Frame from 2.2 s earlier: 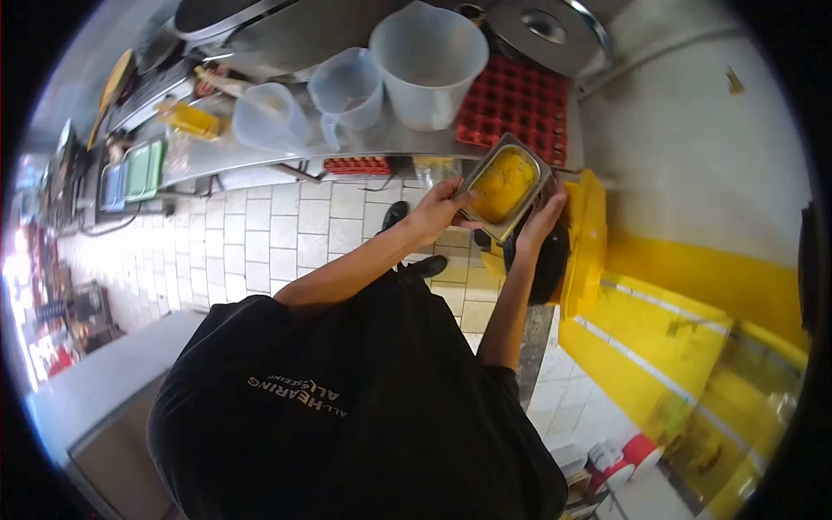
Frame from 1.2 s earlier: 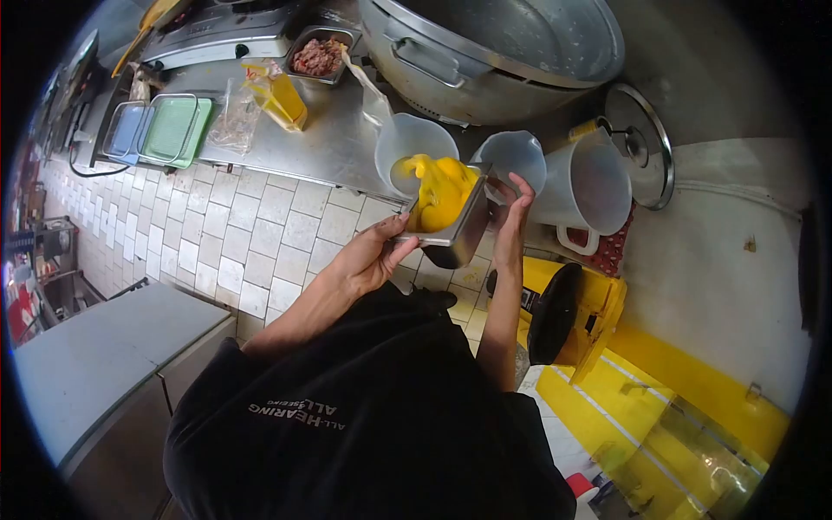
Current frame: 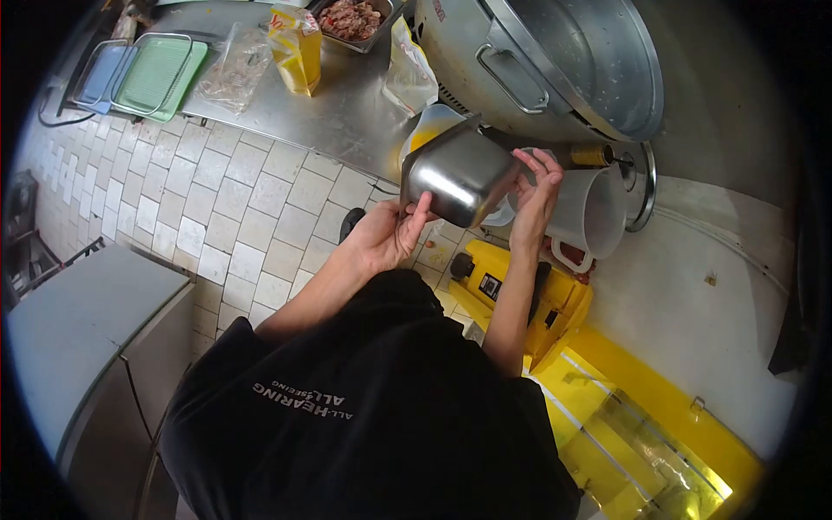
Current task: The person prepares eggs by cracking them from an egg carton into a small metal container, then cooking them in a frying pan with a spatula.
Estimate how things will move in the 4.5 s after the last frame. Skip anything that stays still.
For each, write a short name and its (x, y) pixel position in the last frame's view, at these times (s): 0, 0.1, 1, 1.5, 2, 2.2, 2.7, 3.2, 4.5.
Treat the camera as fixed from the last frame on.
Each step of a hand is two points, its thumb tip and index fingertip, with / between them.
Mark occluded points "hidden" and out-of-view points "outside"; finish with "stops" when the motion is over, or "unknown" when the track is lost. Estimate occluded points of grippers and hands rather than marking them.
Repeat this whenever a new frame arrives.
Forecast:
small rectangular steel container: (459, 173) (459, 173) (484, 194) (548, 237) (546, 220) stops
large translucent plastic pitcher: (585, 214) (585, 214) (590, 265) (507, 370) (460, 342) (425, 302) (280, 194) (268, 107) hidden
left hand: (413, 199)/(426, 200) (413, 198)/(425, 202) (449, 216)/(460, 217) (537, 246)/(532, 246) (442, 269)/(436, 264) (290, 291)/(291, 297) (254, 344)/(259, 345) (241, 347)/(249, 351) (310, 304)/(306, 306)
right hand: (562, 174)/(538, 152) (563, 184)/(536, 156) (607, 337)/(606, 331) (504, 418)/(505, 419) (494, 356)/(491, 354) (432, 303)/(440, 300) (290, 167)/(304, 166) (284, 113)/(299, 109) (593, 285)/(594, 280)

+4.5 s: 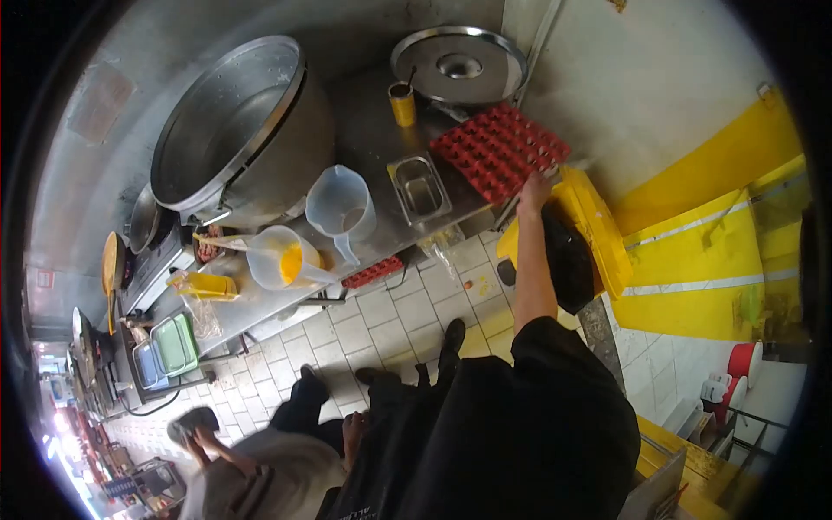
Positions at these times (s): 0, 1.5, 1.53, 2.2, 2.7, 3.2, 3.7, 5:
empty red egg tray: (499, 152) (471, 206) (470, 203) (432, 163) (432, 163) (432, 163) (432, 163) hidden
stacked red trays of brown eggs: (373, 272) (373, 272) (373, 272) (373, 272) (359, 243) (358, 247) (358, 257) (529, 171)
brown egg: hidden (342, 275) (342, 275) (342, 275) (340, 270) (340, 272) (340, 287) (499, 215)
brown egg: hidden (350, 270) (350, 270) (350, 270) (350, 265) (349, 266) (349, 280) (518, 212)
brown egg: hidden (359, 266) (359, 266) (359, 266) (360, 258) (359, 260) (360, 273) (538, 206)
left hand: (357, 411)/(362, 415) (406, 336)/(403, 331) (406, 336)/(402, 331) (374, 301)/(374, 300) (329, 258)/(330, 254) (331, 257)/(338, 255) (323, 271)/(329, 266) (468, 182)/(470, 191)
right hand: (538, 168)/(536, 162) (484, 229)/(480, 223) (486, 228)/(481, 221) (464, 178)/(464, 174) (388, 228)/(387, 227) (382, 223)/(377, 223) (387, 236)/(382, 236) (589, 153)/(574, 157)

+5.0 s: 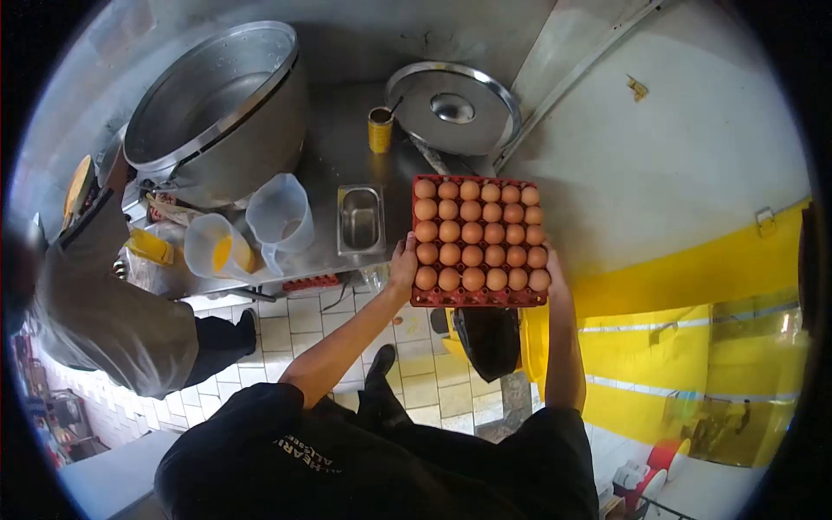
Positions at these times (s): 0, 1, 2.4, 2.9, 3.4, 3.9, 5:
small rectangular steel container: (360, 220) (360, 220) (342, 238) (389, 296) (462, 324) (493, 330) (478, 315)
stacked red trays of brown eggs: (480, 240) (454, 206) stops
brown egg: (426, 278) (415, 239) (376, 218) (454, 324) (513, 345) (498, 317) hidden
brown egg: (450, 279) (433, 241) hidden (433, 232) stops
brown egg: (473, 279) (452, 240) hidden (452, 232) stops
left hand: (409, 234)/(413, 242) (397, 200)/(389, 217) (334, 259)/(328, 261) (370, 314)/(365, 315) (441, 338)/(434, 339) (479, 337)/(479, 332) (465, 326)/(462, 327)
right hand: (548, 240)/(532, 239) (507, 202)/(497, 210) (399, 236)/(406, 215) (473, 316)/(465, 310) (516, 331)/(512, 329) (492, 312)/(508, 299) (514, 330)/(540, 320)

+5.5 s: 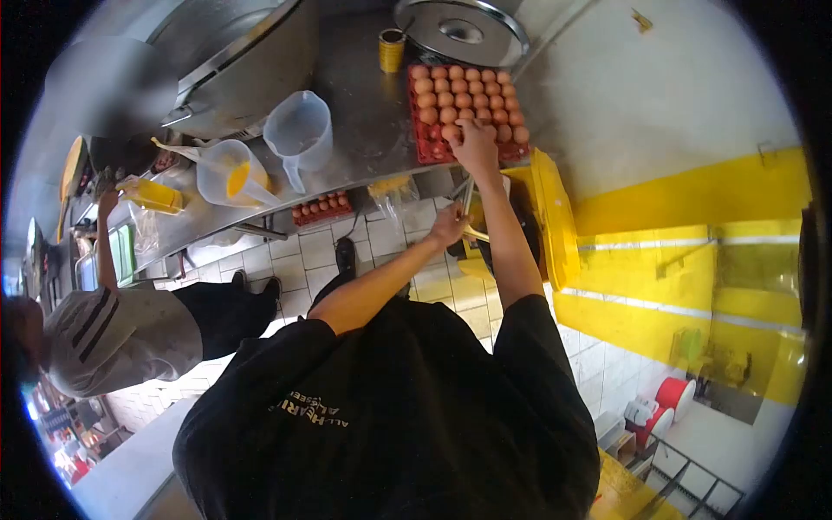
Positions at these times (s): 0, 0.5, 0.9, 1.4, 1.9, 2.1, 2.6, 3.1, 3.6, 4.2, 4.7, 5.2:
small rectangular steel container: (473, 212) (488, 218) (499, 233) (496, 254) (506, 239) (508, 224) (507, 218) (504, 212) (514, 210) (511, 213) (505, 209) (478, 207)
brown egg: (451, 133) (450, 116) (542, 162) (579, 248) (575, 248) (569, 247) (544, 212) (545, 213) (539, 199) (510, 194) (540, 193) hidden
left hand: (470, 215)/(466, 214) (489, 230)/(483, 229) (492, 245)/(484, 247) (489, 270)/(484, 271) (497, 252)/(488, 258) (499, 235)/(489, 241) (493, 230)/(485, 235) (489, 224)/(482, 229) (502, 219)/(497, 223) (502, 222)/(498, 223) (494, 220)/(490, 224) (466, 222)/(463, 225)
right hand: (453, 135)/(465, 123) (444, 123)/(458, 111) (555, 164)/(536, 152) (591, 259)/(579, 248) (592, 248)/(580, 244) (591, 242)/(578, 235) (548, 211)/(544, 207) (548, 210)/(544, 206) (536, 202)/(547, 190) (506, 202)/(517, 192) (532, 199)/(539, 186) (475, 140)/(488, 128)

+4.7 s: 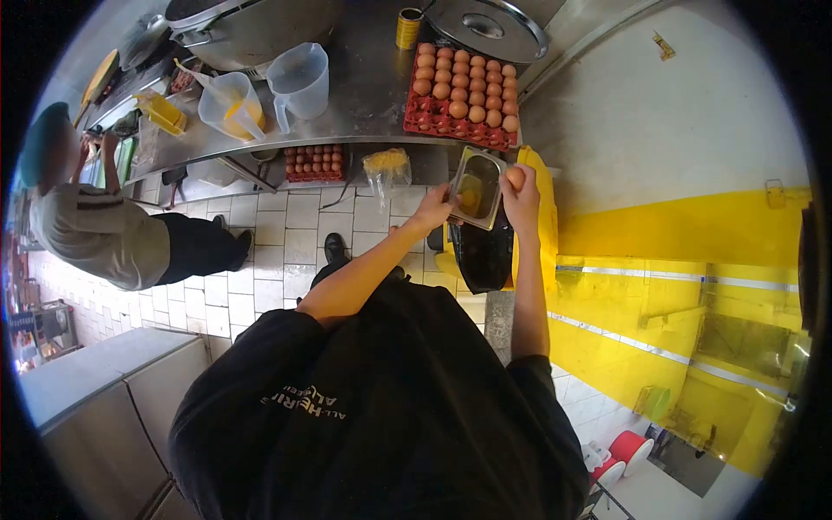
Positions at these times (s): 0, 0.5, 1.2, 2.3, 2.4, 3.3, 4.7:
small rectangular steel container: (476, 187) (450, 182) (446, 177) (482, 193) (481, 196) (476, 193) (472, 187)
brown egg: (458, 109) (459, 108) (520, 182) (510, 180) (499, 179) (484, 178) (486, 151)
left hand: (462, 196)/(458, 200) (434, 194)/(431, 197) (430, 189)/(427, 191) (466, 201)/(464, 202) (467, 203)/(465, 202) (457, 197)/(457, 192) (456, 193)/(448, 200)
right hand: (501, 175)/(513, 165) (459, 113)/(475, 105) (533, 176)/(525, 167) (498, 183)/(511, 168) (492, 186)/(500, 169) (474, 189)/(480, 174) (479, 157)/(492, 143)

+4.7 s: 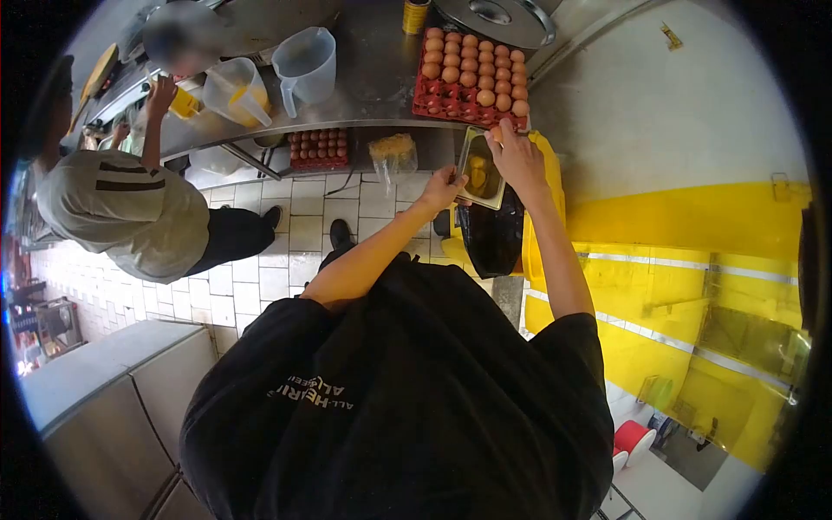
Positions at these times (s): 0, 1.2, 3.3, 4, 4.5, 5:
small rectangular steel container: (482, 169) (252, 70) (371, 64) (270, 118) hidden hidden
left hand: (467, 176)/(458, 183) (257, 102)/(269, 103) (371, 74)/(368, 90) (207, 359)/(216, 359) (139, 294)/(146, 297) (111, 306)/(115, 307)
right hand: (491, 139)/(503, 125) (449, 223)/(453, 225) (443, 248)/(443, 240) (221, 183)/(247, 163) (97, 320)/(97, 317) (55, 162)/(60, 159)

